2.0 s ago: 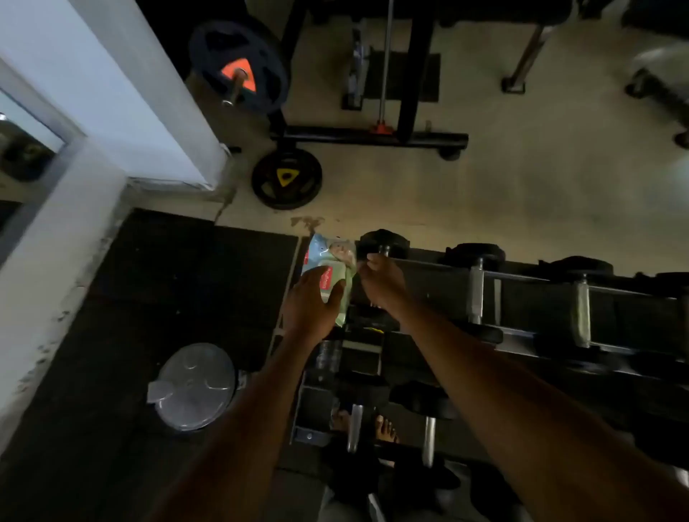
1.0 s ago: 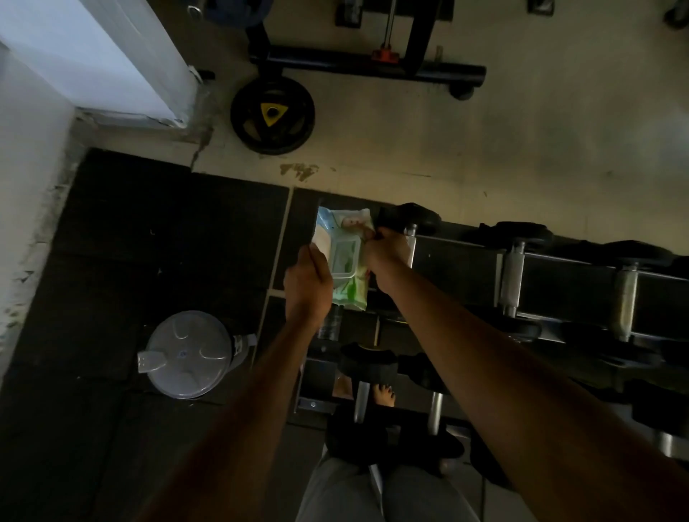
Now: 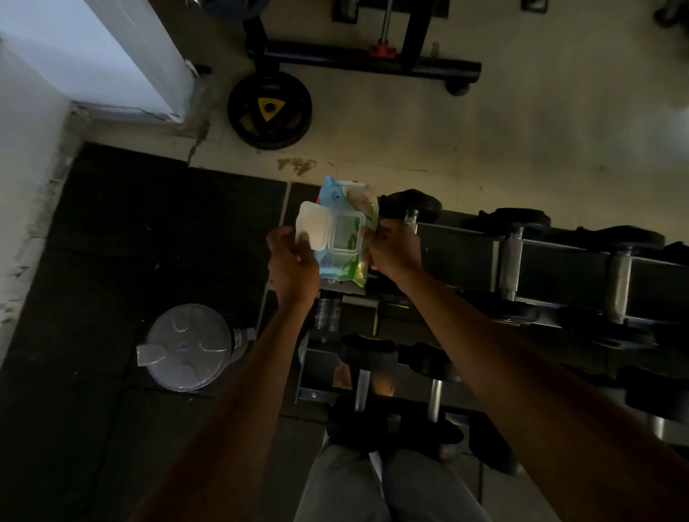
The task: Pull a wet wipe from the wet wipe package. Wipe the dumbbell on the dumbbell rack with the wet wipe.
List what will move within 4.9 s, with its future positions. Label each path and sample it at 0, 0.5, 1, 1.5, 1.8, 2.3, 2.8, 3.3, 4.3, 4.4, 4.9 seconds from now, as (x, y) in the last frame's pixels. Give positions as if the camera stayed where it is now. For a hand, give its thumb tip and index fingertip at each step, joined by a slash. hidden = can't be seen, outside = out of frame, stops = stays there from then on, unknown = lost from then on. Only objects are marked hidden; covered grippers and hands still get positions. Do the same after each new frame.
white wet wipe: hidden hidden hidden hidden hidden (346, 230) (401, 198) (429, 251) (443, 264) (439, 261) (438, 254)
left hand: (304, 236)/(291, 229) (355, 261)/(310, 228) (353, 261)/(305, 229) (355, 261)/(307, 231) (355, 260)/(306, 229) (356, 260)/(310, 225) (358, 262)/(311, 225) (367, 267)/(341, 234) (406, 291)/(377, 270) (405, 291)/(377, 271) (406, 290)/(387, 276)
right hand: (363, 227)/(369, 231) (346, 232)/(349, 231) (345, 230)/(359, 232) (343, 241)/(355, 237) (350, 233)/(354, 231) (351, 233)/(356, 232) (421, 182)/(411, 182) (439, 244)/(450, 227) (449, 254)/(449, 246) (456, 249)/(451, 246) (448, 244)/(444, 241)

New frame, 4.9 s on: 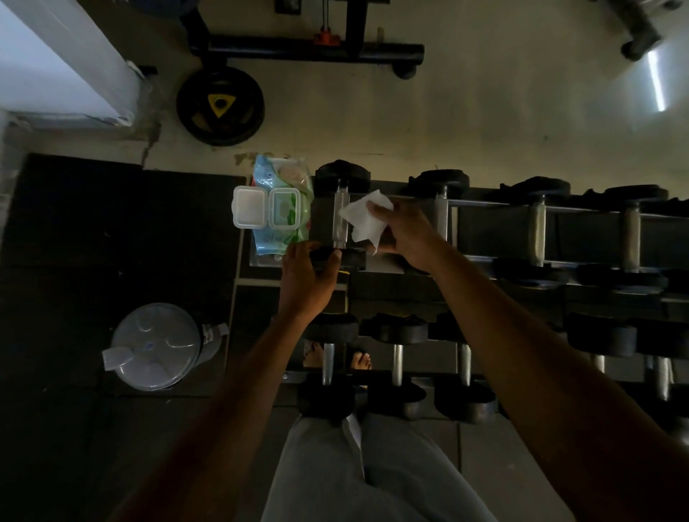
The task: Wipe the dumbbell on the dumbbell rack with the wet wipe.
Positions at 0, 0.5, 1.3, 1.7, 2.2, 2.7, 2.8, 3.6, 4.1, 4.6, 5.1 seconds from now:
white wet wipe: (366, 217) (345, 238) (327, 237) (348, 241) (348, 232) (343, 221) (346, 207) (329, 198) (353, 199) (351, 233) (339, 204)
right hand: (372, 206)/(372, 205) (347, 240)/(347, 227) (318, 242)/(326, 222) (348, 241)/(347, 234) (346, 238)/(351, 228) (344, 222)/(342, 215) (345, 203)/(345, 195) (331, 192)/(334, 194) (355, 196)/(354, 198) (352, 227)/(351, 230) (344, 199)/(345, 193)

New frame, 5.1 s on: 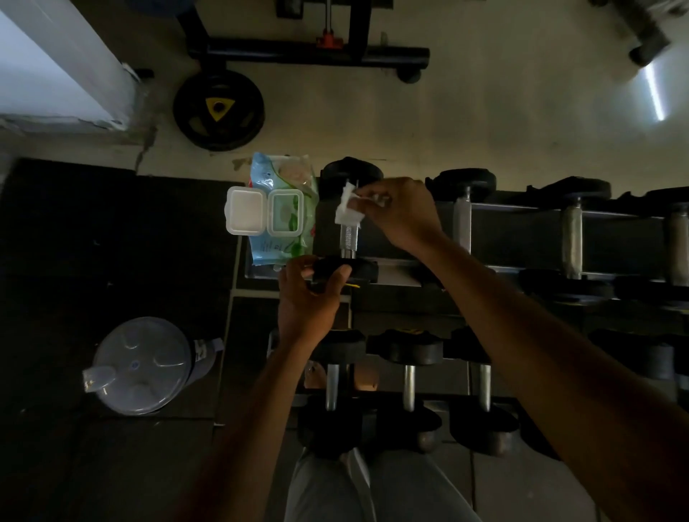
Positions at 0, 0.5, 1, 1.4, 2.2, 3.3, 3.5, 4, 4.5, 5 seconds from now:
white wet wipe: (349, 207) (331, 222) (335, 222) (363, 207) (361, 197) (359, 245) (363, 249) (362, 204) (345, 203) (335, 226)
left hand: (343, 266)/(316, 258) (344, 267)/(318, 259) (354, 270)/(315, 261) (387, 267)/(315, 262) (370, 264)/(329, 265) (356, 273)/(341, 272) (358, 276)/(346, 275) (358, 274)/(345, 272) (360, 270)/(334, 268) (349, 276)/(327, 274)
right hand: (355, 201)/(355, 194) (333, 210)/(330, 209) (341, 219)/(338, 215) (371, 204)/(369, 198) (371, 192)/(371, 185) (359, 247)/(365, 247) (362, 248)/(365, 254) (363, 197)/(368, 205) (348, 189)/(350, 183) (336, 219)/(333, 214)

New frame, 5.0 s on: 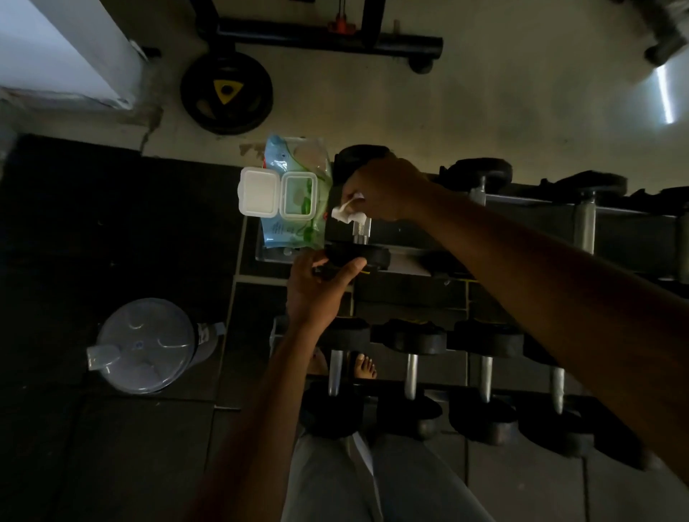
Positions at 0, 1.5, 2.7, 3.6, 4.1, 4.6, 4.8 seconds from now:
white wet wipe: (348, 212) (523, 239) (483, 243) (481, 243) (482, 198) (458, 196) (474, 200)
left hand: (362, 262)/(339, 260) (494, 270)/(457, 266) (499, 268)/(450, 262) (503, 268)/(453, 262) (495, 271)/(447, 262) stops
right hand: (350, 205)/(346, 200) (527, 236)/(520, 227) (487, 249)/(482, 242) (485, 251)/(481, 242) (491, 193)/(489, 186) (465, 198)/(464, 191) (488, 189)/(482, 191)

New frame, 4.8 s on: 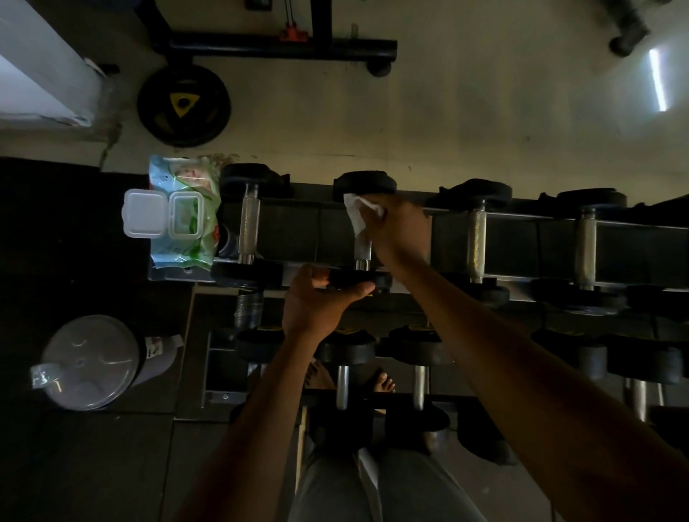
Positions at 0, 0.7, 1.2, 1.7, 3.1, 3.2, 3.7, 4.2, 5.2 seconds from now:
white wet wipe: (357, 212) (376, 215) (377, 238) (380, 232) (355, 256) (352, 256) (350, 254) (391, 208) (364, 208)
left hand: (368, 283)/(331, 274) (367, 285)/(332, 273) (370, 280)/(339, 275) (368, 284)/(333, 275) (368, 284)/(332, 272) (368, 284)/(333, 273) (371, 285)/(331, 271) (391, 278)/(336, 273) (375, 281)/(348, 277)
right hand: (367, 201)/(367, 203) (376, 211)/(372, 217) (372, 231)/(373, 238) (381, 228)/(380, 226) (357, 243)/(347, 240) (355, 249)/(346, 245) (355, 246)/(350, 242) (401, 208)/(397, 202) (367, 207)/(370, 200)

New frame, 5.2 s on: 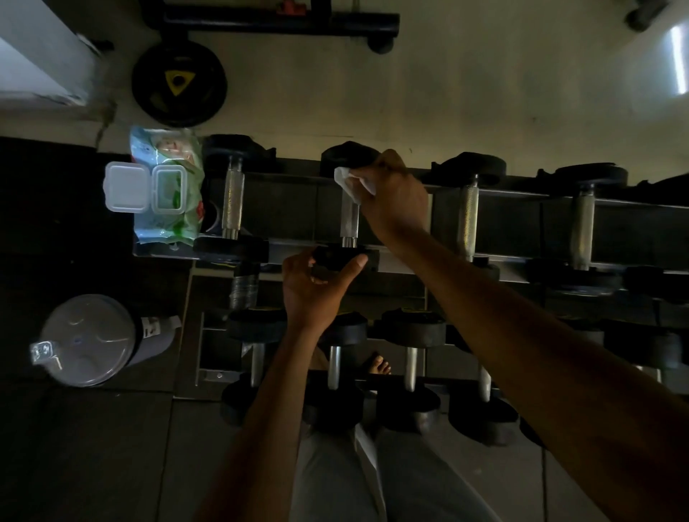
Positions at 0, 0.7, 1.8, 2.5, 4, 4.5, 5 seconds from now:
white wet wipe: (349, 182) (349, 234) (343, 181) (332, 226) (516, 239) (466, 249) hidden
left hand: (359, 257)/(334, 254) (354, 258)/(329, 251) (357, 260)/(329, 254) (351, 261)/(331, 258) (488, 271)/(459, 270) (490, 270)/(457, 270) (481, 274)/(451, 272)
right hand: (352, 180)/(355, 174) (354, 236)/(354, 227) (351, 177)/(352, 166) (336, 215)/(332, 214) (518, 242)/(512, 236) (476, 254)/(466, 242) (453, 251)/(445, 232)

